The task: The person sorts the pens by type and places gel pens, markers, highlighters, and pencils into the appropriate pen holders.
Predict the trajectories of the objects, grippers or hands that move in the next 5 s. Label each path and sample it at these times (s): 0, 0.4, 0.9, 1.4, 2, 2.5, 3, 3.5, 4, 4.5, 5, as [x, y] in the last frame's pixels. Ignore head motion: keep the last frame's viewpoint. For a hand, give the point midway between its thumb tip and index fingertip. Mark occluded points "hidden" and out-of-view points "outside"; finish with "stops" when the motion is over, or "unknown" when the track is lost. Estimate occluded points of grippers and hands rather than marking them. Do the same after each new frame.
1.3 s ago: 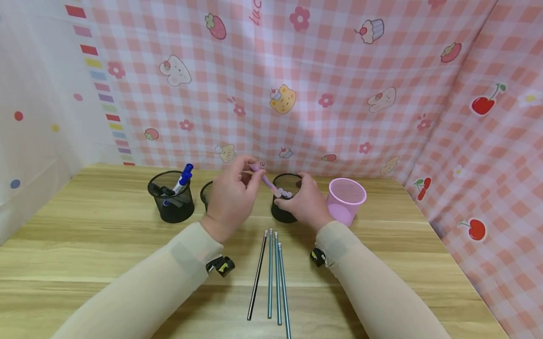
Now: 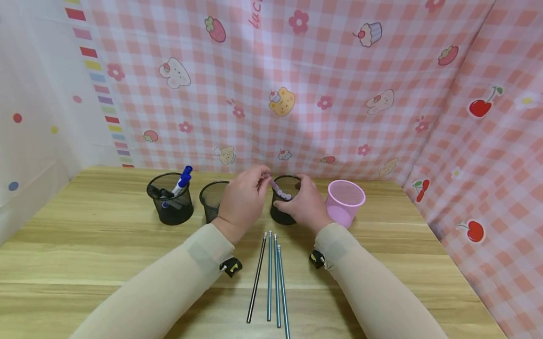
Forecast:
left hand: [268, 175] [270, 176] [272, 179] [278, 199] [263, 244] [261, 247] [257, 245] [257, 246] [257, 247] [257, 247] [261, 237]
right hand: [283, 188] [283, 188] [283, 188] [283, 188] [283, 188] [307, 176] [332, 192] stops

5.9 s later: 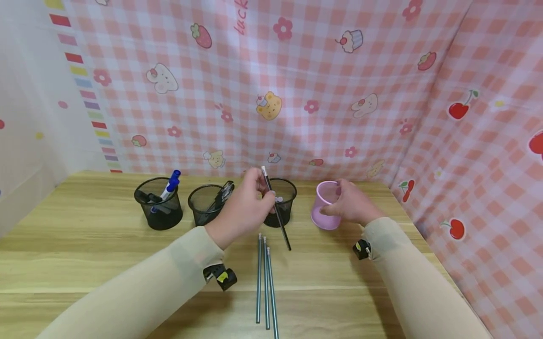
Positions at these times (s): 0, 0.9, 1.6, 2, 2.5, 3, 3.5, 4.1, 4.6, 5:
black pencil: [277, 208] [303, 169] [320, 181] [324, 198] stops
teal pencil: [259, 279] [259, 279] [259, 279] [259, 279] [259, 279] [258, 278] [248, 276] [247, 275] [258, 257] [289, 199]
left hand: [271, 187] [294, 161] [314, 172] [314, 175] [289, 214] [261, 242] [256, 244] [259, 237] [271, 215] [280, 167]

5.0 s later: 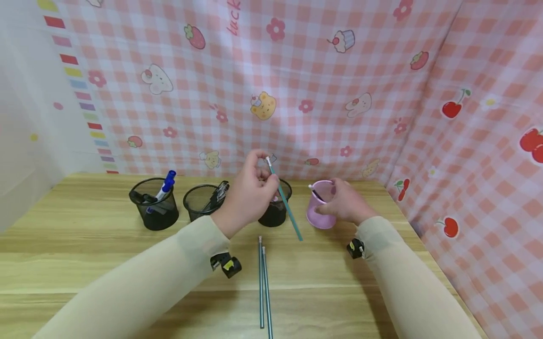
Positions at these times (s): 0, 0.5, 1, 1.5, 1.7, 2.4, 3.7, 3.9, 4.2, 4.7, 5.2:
teal pencil: [284, 199] [296, 163] [306, 176] [317, 194] stops
teal pencil: [260, 282] [260, 282] [260, 282] [260, 282] [260, 282] [261, 282] [247, 283] [245, 285] [253, 272] [284, 219] [290, 166]
left hand: [274, 166] [276, 147] [291, 157] [301, 170] [301, 177] [260, 236] [252, 246] [254, 243] [262, 225] [273, 179] [267, 150]

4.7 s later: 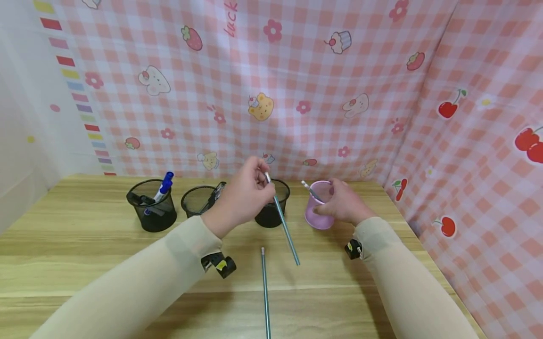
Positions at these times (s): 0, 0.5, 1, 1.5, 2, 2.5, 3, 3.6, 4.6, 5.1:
teal pencil: [283, 219] [288, 167] [301, 179] [310, 190] [315, 193] stops
teal pencil: [266, 297] [266, 297] [266, 297] [266, 297] [266, 297] [266, 297] [266, 296] [256, 296] [250, 298] [250, 297]
left hand: [271, 179] [265, 150] [285, 163] [295, 175] [298, 181] [285, 220] [265, 253] [261, 249] [262, 253] [263, 254]

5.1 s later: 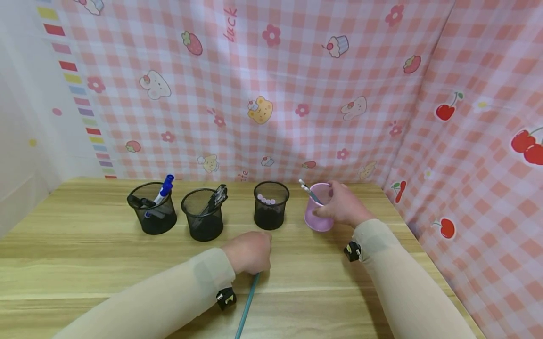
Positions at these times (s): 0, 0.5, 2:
teal pencil: [249, 299] [270, 272] [311, 191]
left hand: [263, 255] [278, 224] [296, 175]

